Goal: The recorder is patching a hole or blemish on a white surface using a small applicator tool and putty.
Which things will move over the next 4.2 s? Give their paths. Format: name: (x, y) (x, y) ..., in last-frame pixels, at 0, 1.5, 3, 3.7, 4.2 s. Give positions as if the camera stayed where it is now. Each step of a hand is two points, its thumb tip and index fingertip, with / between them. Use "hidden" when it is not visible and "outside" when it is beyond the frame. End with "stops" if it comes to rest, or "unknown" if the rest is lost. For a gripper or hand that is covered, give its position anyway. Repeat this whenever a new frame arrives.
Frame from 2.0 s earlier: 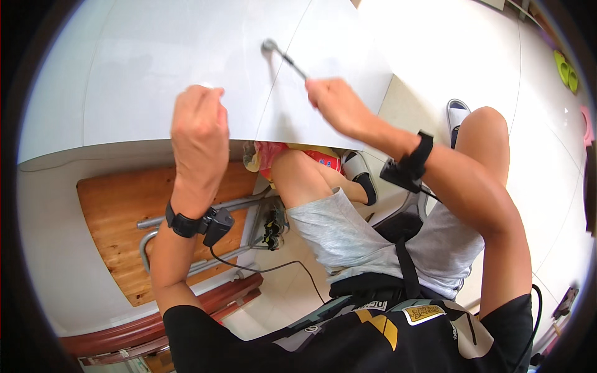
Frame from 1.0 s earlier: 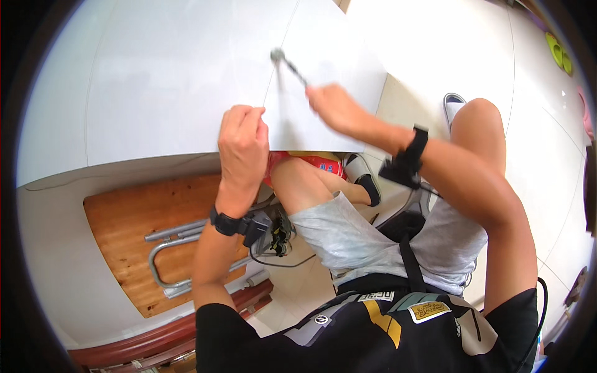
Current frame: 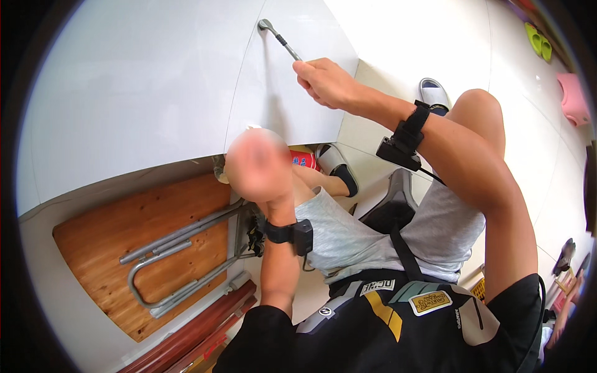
grey metal tool with a rounded head: (281, 40) (298, 15) (224, 83) (280, 77) (313, 40)
small crumpled white wad of tissue or putty: (253, 128) (293, 141) (227, 179) (301, 160) hidden
left hand: (263, 140)/(256, 134) (292, 146)/(291, 143) (230, 186)/(227, 182) (304, 163)/(301, 156) (570, 220)/(572, 219)
right hand: (295, 64)/(308, 91) (297, 75)/(301, 58) (262, 94)/(288, 110) (304, 94)/(324, 108) (333, 64)/(340, 81)

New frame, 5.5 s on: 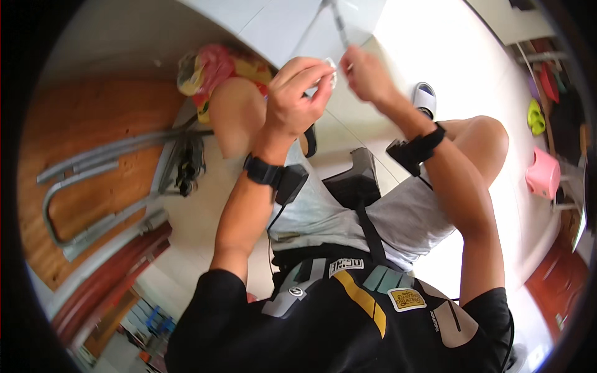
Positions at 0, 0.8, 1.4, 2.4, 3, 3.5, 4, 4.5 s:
grey metal tool with a rounded head: (339, 22) (352, 9) (336, 12) (341, 14) outside outside (328, 24) (338, 3)
small crumpled white wad of tissue or putty: (331, 73) (321, 77) (315, 69) (311, 66) (313, 71) (309, 67) (319, 69) (335, 64)
left hand: (327, 75)/(332, 68) (309, 71)/(319, 57) (312, 69)/(318, 58) (304, 63)/(308, 55) (306, 64)/(308, 60) (302, 61)/(308, 54) (313, 68)/(326, 57) (326, 51)/(325, 44)
right hand: (354, 44)/(350, 64) (360, 35)/(354, 61) (354, 32)/(348, 58) (355, 33)/(350, 62) (362, 25)/(359, 55) (354, 26)/(358, 63) (329, 73)/(330, 90) (351, 66)/(357, 81)

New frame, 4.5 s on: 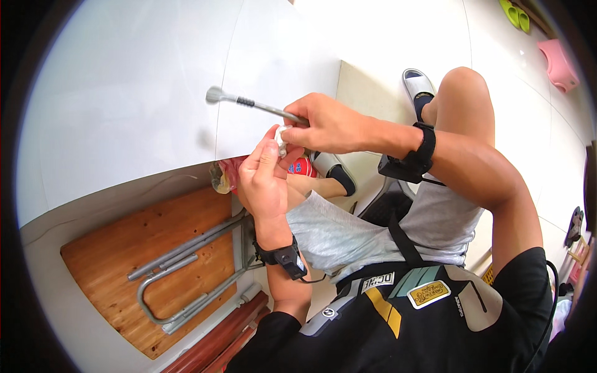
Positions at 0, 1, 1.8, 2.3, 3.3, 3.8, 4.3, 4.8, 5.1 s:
grey metal tool with a rounded head: (247, 103) (249, 97) (246, 95) (256, 96) (239, 87) (217, 128) (221, 96) (234, 80) (247, 69)
small crumpled white wad of tissue or putty: (281, 139) (274, 120) (276, 125) (198, 130) (167, 146) (153, 154) (136, 146) (179, 162) (251, 177)
left hand: (267, 136)/(273, 124) (259, 123)/(272, 111) (267, 123)/(284, 114) (203, 126)/(197, 118) (177, 118)/(172, 107) (155, 153)/(147, 139) (134, 155)/(128, 140) (176, 167)/(172, 153) (253, 178)/(248, 173)
right hand: (286, 136)/(303, 139) (288, 124)/(280, 117) (287, 126)/(281, 121) (285, 126)/(288, 133) (276, 104)/(275, 119) (256, 137)/(256, 148) (260, 106)/(258, 120) (266, 106)/(263, 120) (273, 105)/(270, 119)

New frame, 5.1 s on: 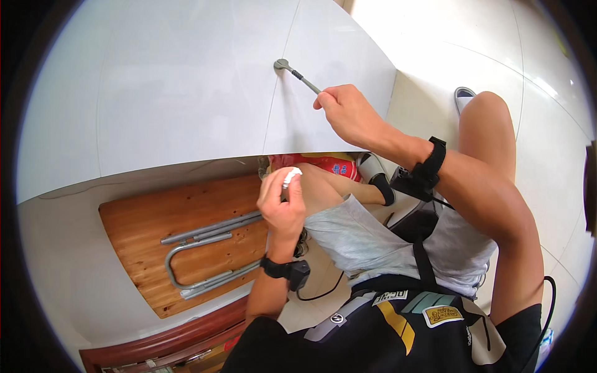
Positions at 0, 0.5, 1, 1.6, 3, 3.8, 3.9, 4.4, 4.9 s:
grey metal tool with a rounded head: (298, 76) (294, 119) (306, 87) (312, 81) (332, 60) (325, 74) (324, 76) (320, 85) (333, 94)
small crumpled white wad of tissue or putty: (292, 175) (318, 173) (322, 170) (320, 168) (323, 163) (311, 90) (308, 77) (364, 150) (362, 144)
left hand: (293, 176)/(290, 171) (320, 173)/(318, 169) (323, 169)/(321, 165) (322, 169)/(317, 164) (320, 163)/(318, 159) (314, 115)/(311, 110) (306, 84)/(302, 80) (361, 150)/(361, 146) (368, 149)/(367, 144)
right hand: (319, 112)/(316, 124) (324, 130)/(322, 140) (326, 118)/(321, 131) (334, 114)/(337, 124) (340, 89)/(333, 99) (350, 60)/(343, 68) (360, 61)/(352, 69) (337, 106)/(337, 122) (343, 113)/(341, 126)

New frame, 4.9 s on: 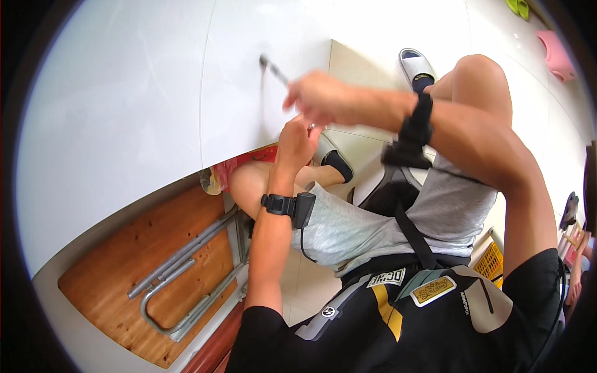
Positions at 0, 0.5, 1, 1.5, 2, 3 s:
grey metal tool with a rounded head: (275, 71) (289, 39) (274, 70) (259, 110) (248, 84) (216, 110)
small crumpled white wad of tissue or putty: (314, 123) (311, 117) (316, 134) (320, 150) (319, 135) hidden
left hand: (322, 126)/(319, 121) (310, 117)/(309, 107) (283, 64)/(282, 67) (320, 148)/(318, 145) (321, 134)/(321, 133) (315, 136)/(311, 128)
right hand: (291, 91)/(290, 107) (307, 52)/(300, 67) outside/(314, 7) (288, 111)/(289, 130) (280, 101)/(285, 124) (254, 122)/(255, 137)

